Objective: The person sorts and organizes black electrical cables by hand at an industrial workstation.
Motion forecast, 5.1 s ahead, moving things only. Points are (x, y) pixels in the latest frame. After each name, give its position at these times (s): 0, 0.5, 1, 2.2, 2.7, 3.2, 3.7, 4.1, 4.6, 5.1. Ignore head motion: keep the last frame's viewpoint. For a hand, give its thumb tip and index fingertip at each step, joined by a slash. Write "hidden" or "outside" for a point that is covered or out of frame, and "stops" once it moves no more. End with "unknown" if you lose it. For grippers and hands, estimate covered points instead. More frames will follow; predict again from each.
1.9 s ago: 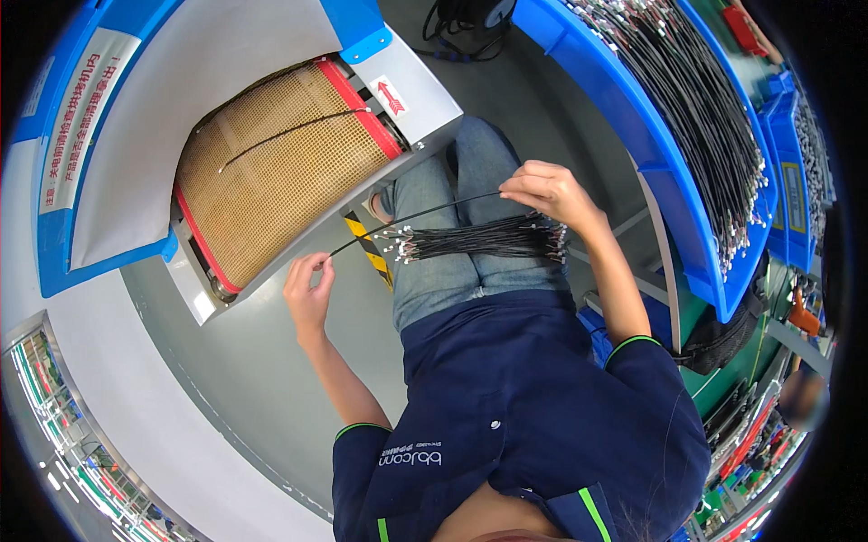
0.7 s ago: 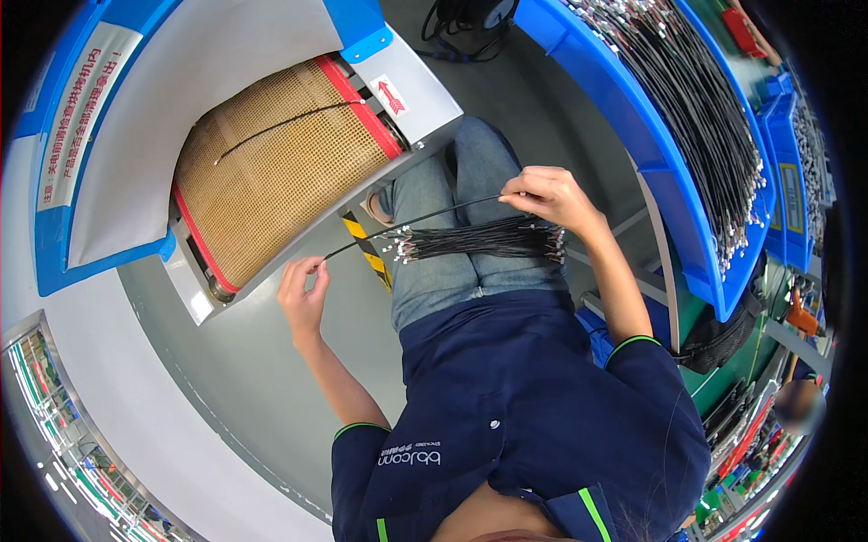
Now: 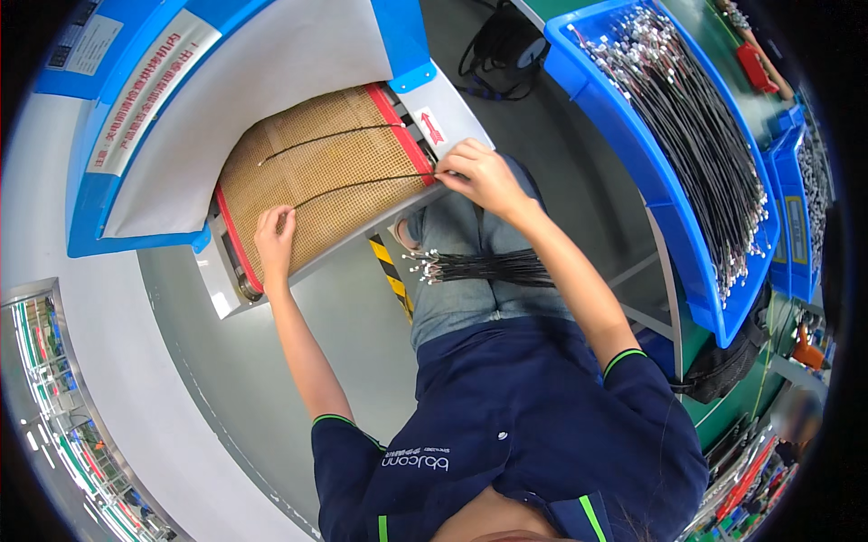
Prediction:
black cable with white connectors: (364, 183) (359, 152) stops
black cable with white connectors: hidden hidden hidden (511, 228) (516, 229) (514, 224) (515, 224) (516, 225) (457, 212) (449, 209)
left hand: (291, 214)/(286, 210) (309, 230)/(303, 216) (423, 253)/(423, 236) (444, 245)/(444, 242) (454, 242)/(451, 235) (457, 246)/(454, 237) (456, 245)/(455, 235) (451, 246)/(451, 238) (376, 243)/(375, 238) (356, 253)/(353, 248)
right hand: (441, 180)/(443, 174) (488, 225)/(489, 217) (506, 256)/(507, 249) (490, 236)/(484, 226) (475, 241)/(472, 230) (476, 243)/(476, 233) (472, 243)/(475, 231) (478, 240)/(480, 230) (523, 210)/(519, 200) (531, 204)/(532, 193)

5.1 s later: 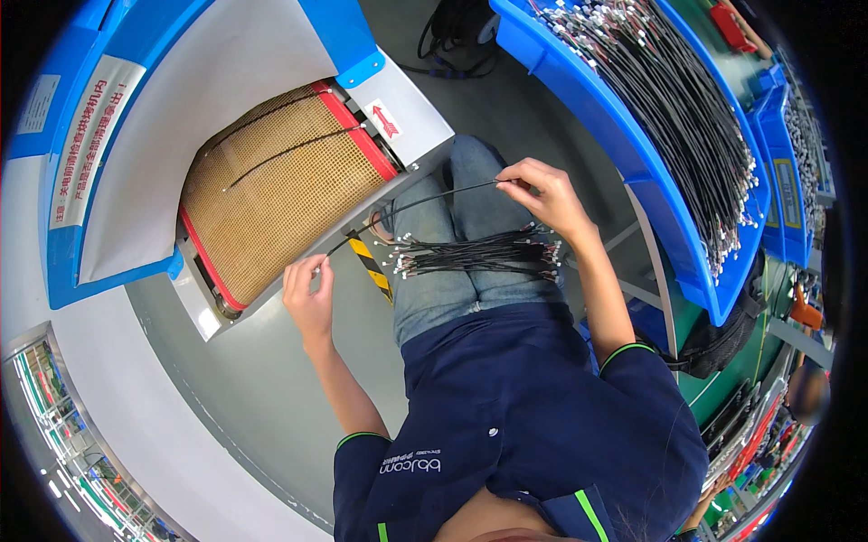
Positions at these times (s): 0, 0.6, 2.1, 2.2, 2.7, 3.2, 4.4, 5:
black cable with white connectors: (414, 203) (410, 212) (396, 237) (394, 237) (337, 221) (283, 201) (293, 173) (293, 173)
black cable with white connectors: hidden hidden hidden hidden hidden hidden (462, 240) (479, 212)
left hand: (325, 260)/(321, 256) (327, 268)/(323, 263) (314, 274)/(309, 269) (312, 275)/(307, 270) (281, 245)/(276, 242) (248, 220)/(240, 210) (395, 266)/(394, 259) (409, 236)/(403, 225)
right hand: (501, 189)/(501, 177) (500, 187)/(501, 177) (496, 216)/(498, 209) (496, 218)/(499, 210) (450, 195)/(452, 187) (395, 171)/(393, 157) (501, 230)/(496, 223) (450, 220)/(448, 213)

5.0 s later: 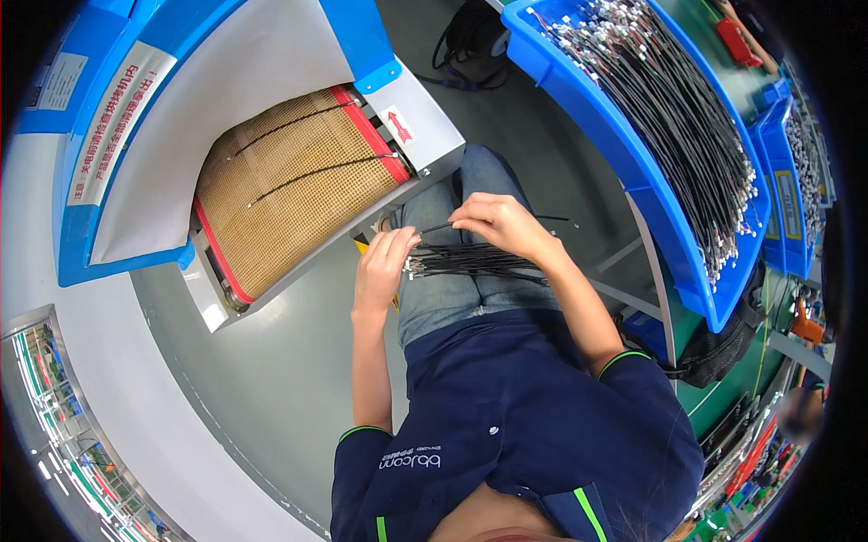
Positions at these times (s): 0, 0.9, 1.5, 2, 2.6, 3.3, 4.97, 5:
black cable with white connectors: (486, 218) (494, 219) (494, 217) (447, 218) (427, 219) (423, 223) (415, 233) (415, 233)
left hand: (417, 239)/(412, 228) (433, 246)/(426, 237) (426, 245)/(424, 238) (378, 248)/(374, 242) (344, 257)/(341, 252) (338, 264)/(334, 259) (325, 273)/(320, 268) (325, 273)/(320, 269)
right hand: (458, 225)/(456, 218) (448, 242)/(446, 234) (451, 240)/(452, 231) (497, 215)/(495, 207) (513, 200)/(512, 192) (513, 209)/(513, 199) (508, 223)/(508, 218) (508, 223)/(508, 218)

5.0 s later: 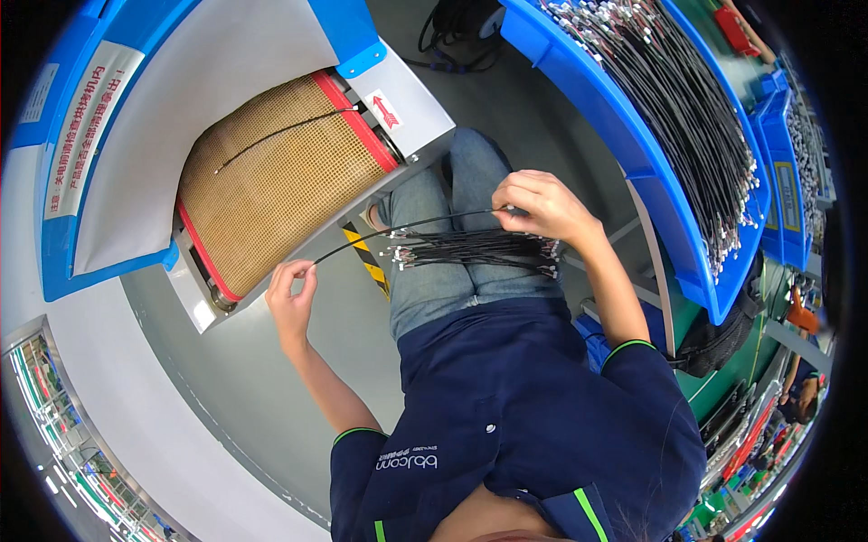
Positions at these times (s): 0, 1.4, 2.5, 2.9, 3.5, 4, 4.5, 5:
black cable with white connectors: (404, 225) (314, 176) (283, 138) stops
black cable with white connectors: hidden hidden (477, 224) (488, 212) (485, 215) (486, 215) (489, 208) (455, 209)
left hand: (312, 267)/(307, 263) (247, 211)/(241, 203) (411, 246)/(410, 237) (422, 243)/(416, 234) (421, 244)/(417, 236) (421, 243)/(422, 233) (414, 241)/(412, 236) (378, 241)/(377, 235)
right hand: (502, 210)/(503, 205) (416, 169)/(414, 158) (460, 234)/(455, 225) (444, 236)/(437, 227) (440, 242)/(438, 234) (440, 238)/(442, 227) (457, 229)/(453, 216) (478, 207)/(480, 199)

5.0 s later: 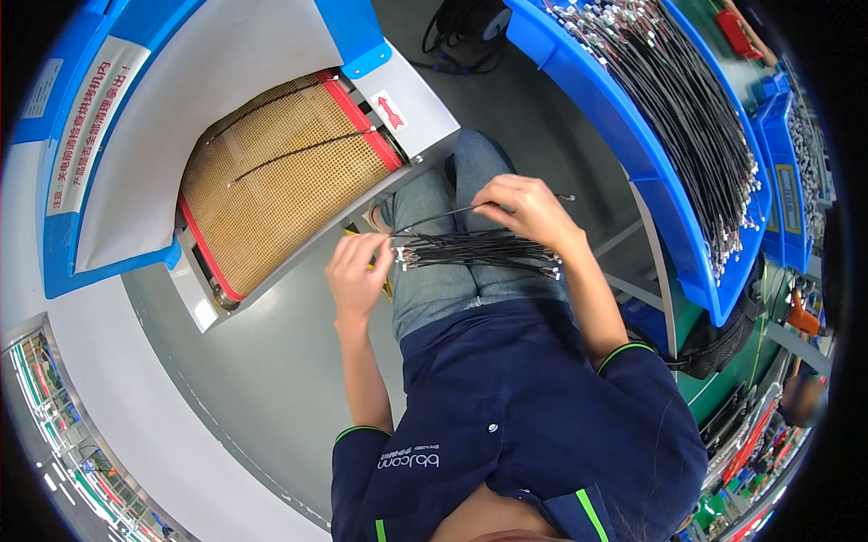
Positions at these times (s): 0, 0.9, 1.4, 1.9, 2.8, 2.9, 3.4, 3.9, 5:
black cable with white connectors: (458, 210) (415, 222) (406, 225) (398, 231) (291, 190) (288, 185) (298, 159) stops
black cable with white connectors: hidden hidden hidden hidden hidden hidden (451, 240) (462, 227) (490, 211)
left hand: (382, 242)/(380, 236) (321, 261)/(318, 256) (317, 263)/(313, 259) (317, 264)/(313, 260) (248, 211)/(244, 207) (248, 214)/(241, 205) (374, 242)/(372, 227) (396, 251)/(396, 240) (422, 241)/(414, 230)
right hand: (482, 208)/(484, 200) (506, 205)/(508, 197) (505, 211)/(509, 203) (500, 213)/(505, 206) (387, 157)/(388, 150) (411, 165)/(411, 154) (482, 238)/(485, 231) (481, 226)/(481, 217) (447, 231)/(441, 223)

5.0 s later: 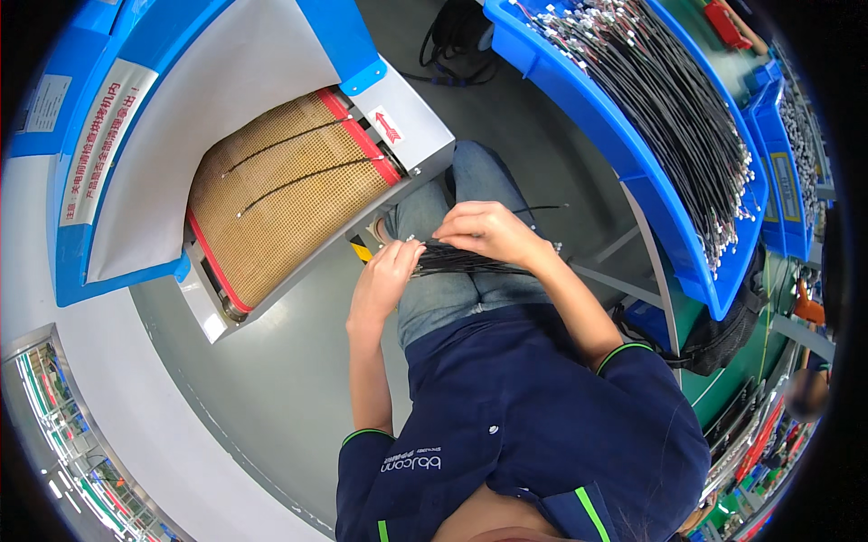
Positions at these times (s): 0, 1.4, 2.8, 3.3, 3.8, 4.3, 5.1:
black cable with white connectors: (488, 220) (486, 227) (433, 226) (414, 227) (414, 229) (396, 219) (320, 183)
left hand: (423, 251)/(416, 241) (423, 254)/(422, 246) (364, 264)/(360, 262) (331, 277)/(327, 273) (335, 279)/(331, 276) (311, 264)/(306, 261) (278, 237)/(272, 225)
right hand: (446, 241)/(440, 233) (442, 249)/(438, 238) (477, 215)/(478, 207) (498, 202)/(498, 196) (498, 206)/(503, 201) (481, 202)/(483, 198) (456, 208)/(453, 201)

